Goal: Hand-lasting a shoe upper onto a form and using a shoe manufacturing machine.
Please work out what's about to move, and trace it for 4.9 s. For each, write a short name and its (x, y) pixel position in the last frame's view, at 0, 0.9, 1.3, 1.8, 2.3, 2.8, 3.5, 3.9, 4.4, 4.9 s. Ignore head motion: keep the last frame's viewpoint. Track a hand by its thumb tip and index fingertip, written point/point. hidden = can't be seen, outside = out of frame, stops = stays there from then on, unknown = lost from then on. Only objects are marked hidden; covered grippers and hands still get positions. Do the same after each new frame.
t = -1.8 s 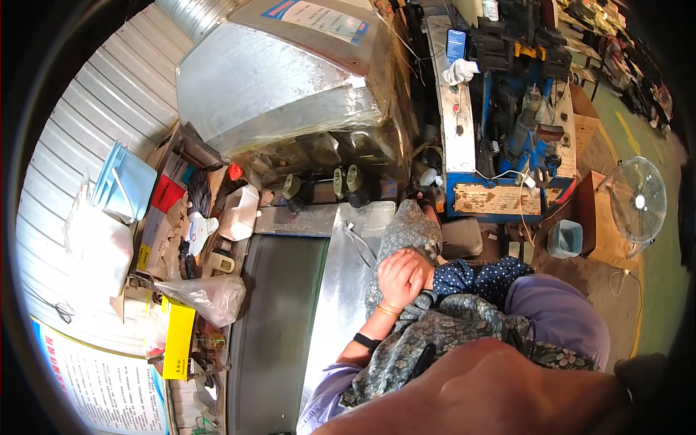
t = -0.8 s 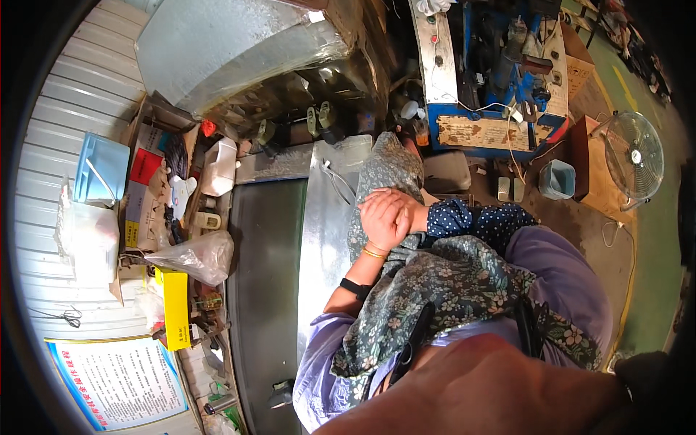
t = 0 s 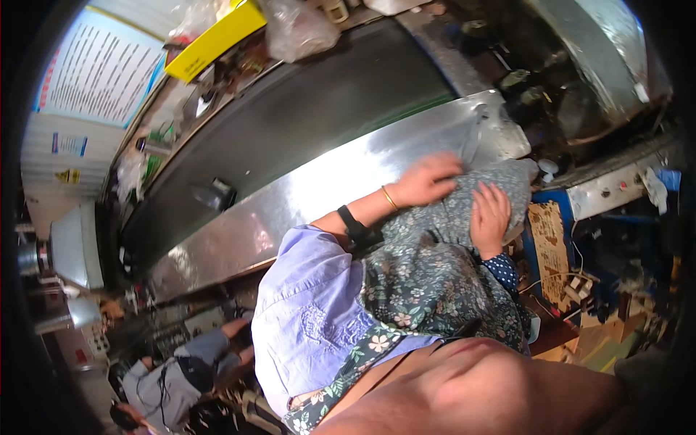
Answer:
black shoe on a last with white insole: (215, 194) (285, 140) (303, 123) (498, 219) (473, 232) (482, 249) (478, 227) (487, 224) (479, 214) (474, 218)
left hand: (454, 186)/(459, 173) (318, 127)/(318, 123) (311, 131)/(295, 118) (476, 224)/(488, 170) (505, 153)/(514, 166) (505, 203)/(518, 187) (506, 197)/(512, 178) (505, 186)/(514, 172) (470, 196)/(472, 189) (481, 159)/(490, 167)
right hand: (477, 204)/(476, 192) (496, 207)/(495, 197) (477, 200)/(477, 189) (534, 186)/(543, 167) (506, 202)/(515, 185) (488, 225)/(508, 206) (502, 216)/(496, 217) (490, 235)/(501, 217) (485, 220)/(505, 205) (476, 232)/(505, 216)

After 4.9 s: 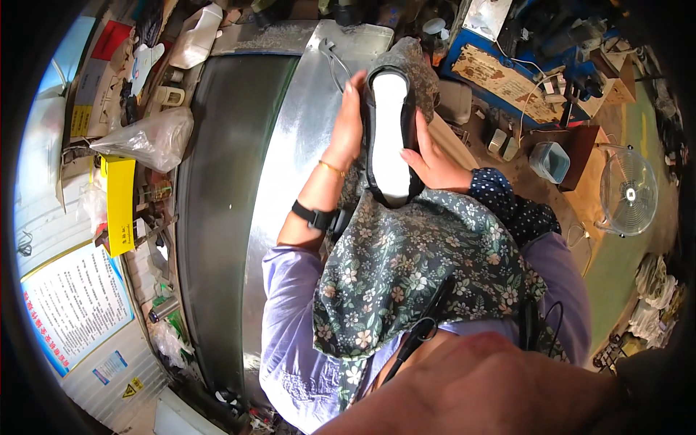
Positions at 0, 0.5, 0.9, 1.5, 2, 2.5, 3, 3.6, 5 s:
black shoe on a last with white insole: (390, 136) (407, 151) (408, 144) (441, 144) (457, 148) (410, 89) (477, 70) (463, 97) outside
left hand: (346, 89)/(366, 83) (399, 82)/(403, 78) (406, 86)/(413, 75) (451, 115)/(447, 80) (407, 137)/(410, 99) (401, 140)/(378, 86) (467, 142)/(427, 71) (404, 150)/(427, 110) (372, 138)/(369, 130)
right hand: (406, 145)/(419, 106) (401, 79)/(383, 70) (417, 77)/(398, 78) (459, 83)/(436, 65) (516, 163)/(491, 153) (456, 83)/(443, 54) (426, 157)/(499, 89) (521, 100)/(490, 75) (442, 99)/(449, 84)

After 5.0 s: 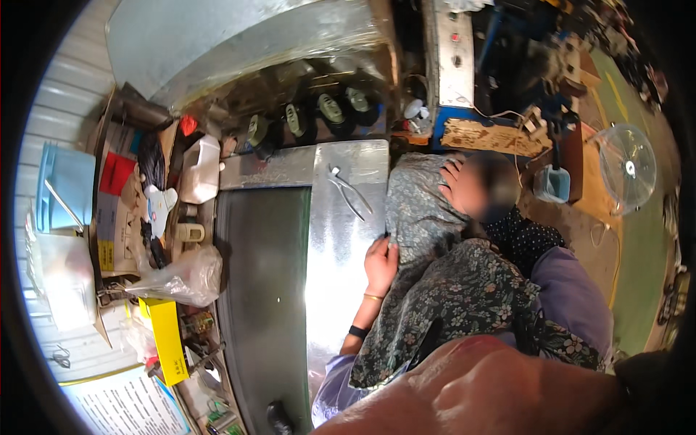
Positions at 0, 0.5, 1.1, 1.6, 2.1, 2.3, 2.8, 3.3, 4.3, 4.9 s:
black shoe on a last with white insole: (280, 418) (280, 418) (280, 418) (280, 418) (280, 418) (280, 418) (280, 418) (280, 418) (285, 412) (284, 398)
left hand: (395, 246)/(390, 239) (405, 320)/(401, 313) (383, 345)/(377, 346) (370, 321)/(358, 310) (390, 305)/(381, 287) (402, 298)/(395, 277) (385, 303)/(368, 280) (410, 238)/(393, 217) (295, 369)/(285, 384) (286, 370)/(287, 369)
right hand: (441, 187)/(442, 170) (444, 204)/(447, 191) (635, 265)/(634, 242) (528, 201)/(505, 186) (491, 184)/(475, 177) (475, 178)/(460, 173) (555, 222)/(539, 216) (451, 232)/(448, 225) (457, 225)/(457, 220) (462, 219)/(459, 213)

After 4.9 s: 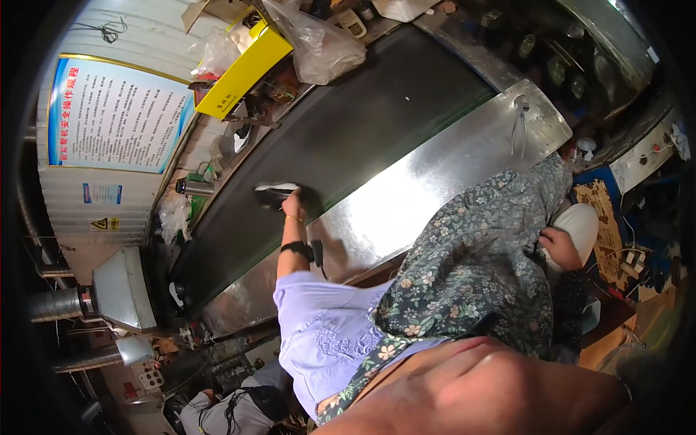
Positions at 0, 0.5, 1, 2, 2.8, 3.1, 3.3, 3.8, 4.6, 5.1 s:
black shoe on a last with white insole: (277, 196) (568, 184) (558, 227) (560, 214) (568, 201) (559, 192) (577, 188) hidden hidden hidden
left hand: (300, 186)/(301, 186) (460, 224)/(473, 195) (539, 194)/(539, 160) (541, 178)/(540, 162) (525, 166)/(514, 169) (507, 159)/(509, 169) (515, 139)/(531, 152) (513, 225)/(520, 220) (520, 215)/(522, 212) (481, 162)/(487, 162)
right hand: (545, 238)/(547, 232) (565, 128)/(565, 108) (546, 175)/(545, 167) (537, 194)/(542, 201) (529, 195)/(530, 193) (530, 190)/(540, 184) (544, 180)/(549, 162) unknown

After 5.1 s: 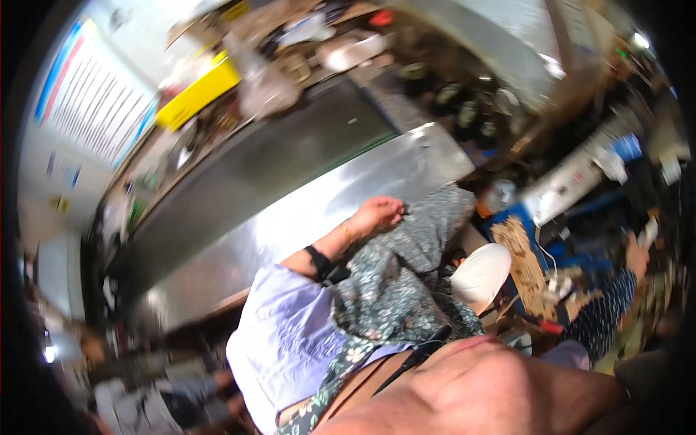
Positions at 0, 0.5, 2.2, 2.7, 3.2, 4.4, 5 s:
black shoe on a last with white insole: (647, 234) hidden (651, 224) (647, 225) (638, 242) (435, 154) (398, 80)
left hand: (395, 206)/(401, 206) (296, 207)/(293, 201) (449, 238)/(453, 234) (448, 239)/(452, 234) (453, 242)/(458, 236) (349, 203)/(350, 187) (353, 208)/(354, 191)
right hand: (630, 233)/(646, 253) (632, 229)/(639, 220) (641, 226)/(649, 227) (636, 227)/(652, 228) (618, 253)/(639, 247) (453, 164)/(455, 146) (399, 87)/(415, 84)

